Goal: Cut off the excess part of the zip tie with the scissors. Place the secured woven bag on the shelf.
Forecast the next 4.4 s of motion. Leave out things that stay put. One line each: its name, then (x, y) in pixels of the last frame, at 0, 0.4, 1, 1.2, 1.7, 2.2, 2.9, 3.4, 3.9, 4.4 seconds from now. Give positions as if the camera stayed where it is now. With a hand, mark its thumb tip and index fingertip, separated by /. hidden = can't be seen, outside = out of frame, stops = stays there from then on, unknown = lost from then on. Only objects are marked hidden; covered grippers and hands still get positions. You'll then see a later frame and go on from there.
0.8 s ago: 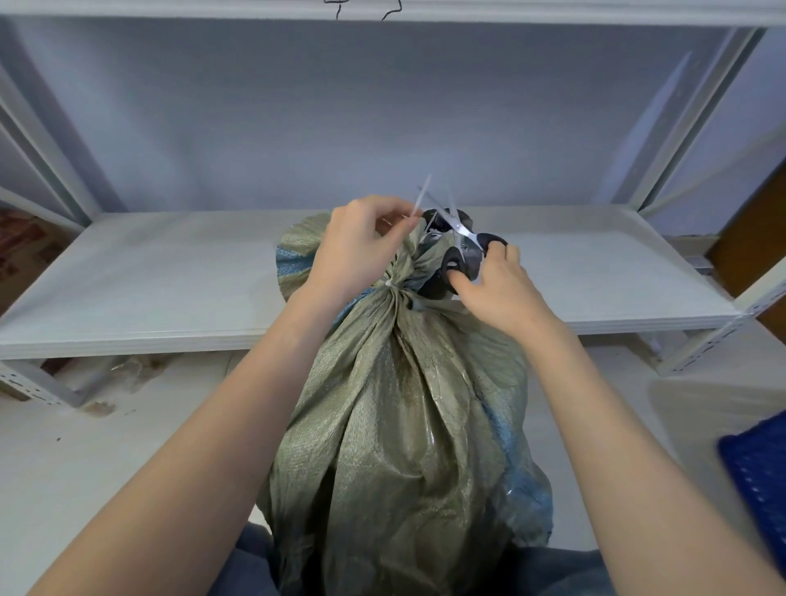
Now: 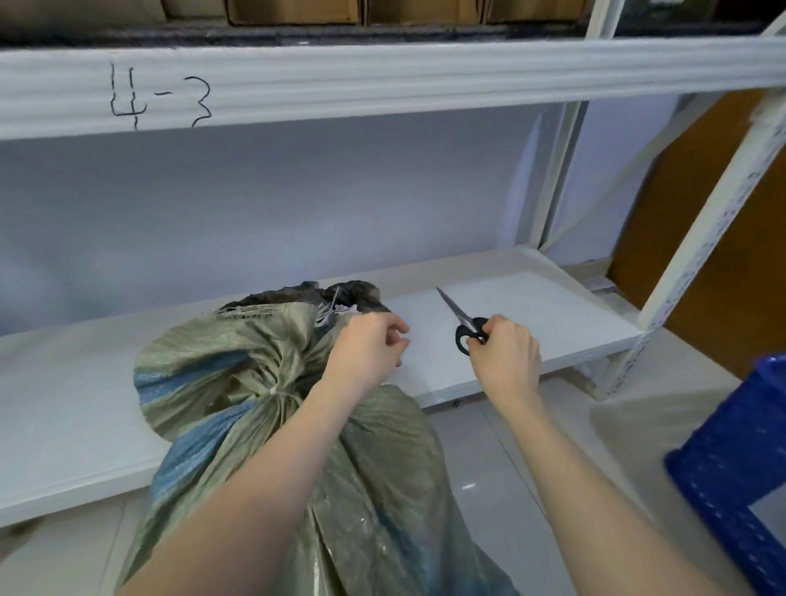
green woven bag: (325, 492) (325, 492) (325, 492) (325, 492) (325, 492) (325, 492) (308, 518) (314, 530) (320, 535) (339, 544)
black-handled scissors: (468, 323) (442, 345) (422, 355) (421, 359) (421, 359) (421, 359) (421, 359) (421, 359) (421, 359) hidden
white zip tie tail: hidden hidden hidden hidden (298, 297) (266, 282) hidden hidden hidden hidden
left hand: (403, 339)/(406, 333) (410, 344)/(411, 348) (399, 332)/(402, 336) (381, 281)/(385, 284) (282, 278)/(291, 275) (267, 282)/(277, 273) (247, 448)/(223, 383) (275, 465)/(219, 389) (293, 512)/(252, 379) (233, 460)/(209, 400)
right hand: (480, 335)/(483, 328) (453, 356)/(454, 349) (438, 356)/(435, 354) (429, 311)/(422, 301) (368, 303)/(353, 294) (341, 277)/(321, 272) (257, 439)/(272, 380) (265, 467)/(310, 374) (279, 428)/(283, 377) (303, 408)/(275, 345)

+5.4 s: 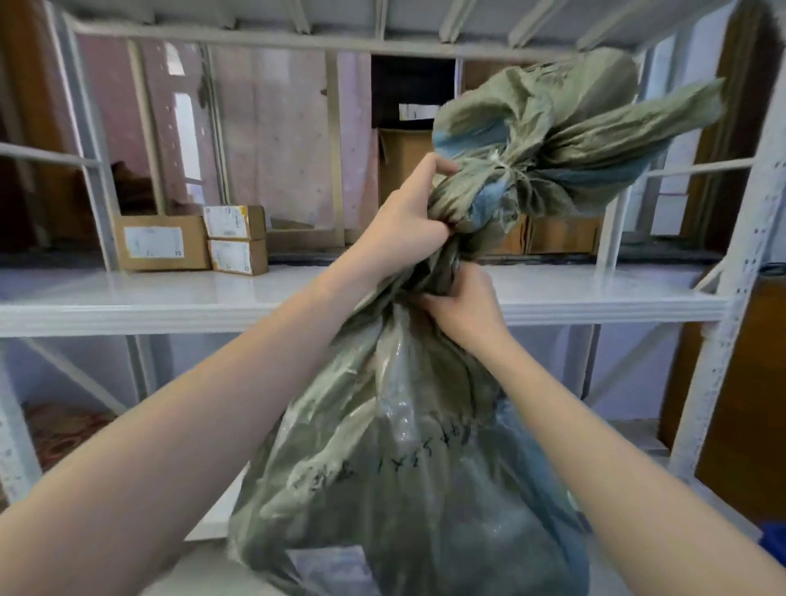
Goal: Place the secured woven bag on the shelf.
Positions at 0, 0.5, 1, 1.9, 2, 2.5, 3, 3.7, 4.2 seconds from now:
green woven bag: (411, 406) (395, 333) (412, 221) (368, 200) (367, 208) (379, 221) (396, 212) (405, 204) (406, 201)
left hand: (442, 233)/(458, 185) (423, 221)/(410, 99) (422, 208)/(402, 17) (380, 177)/(356, 113) (378, 169)/(352, 128) (337, 248)/(336, 215) (379, 260)/(373, 209) (374, 256)/(369, 209) (374, 267)/(372, 218)
right hand: (406, 292)/(418, 283) (427, 167)/(416, 160) outside (368, 96)/(408, 53) (372, 156)/(392, 115) (404, 265)/(389, 197) (419, 236)/(411, 179) (394, 279)/(398, 257) (402, 278)/(396, 255)

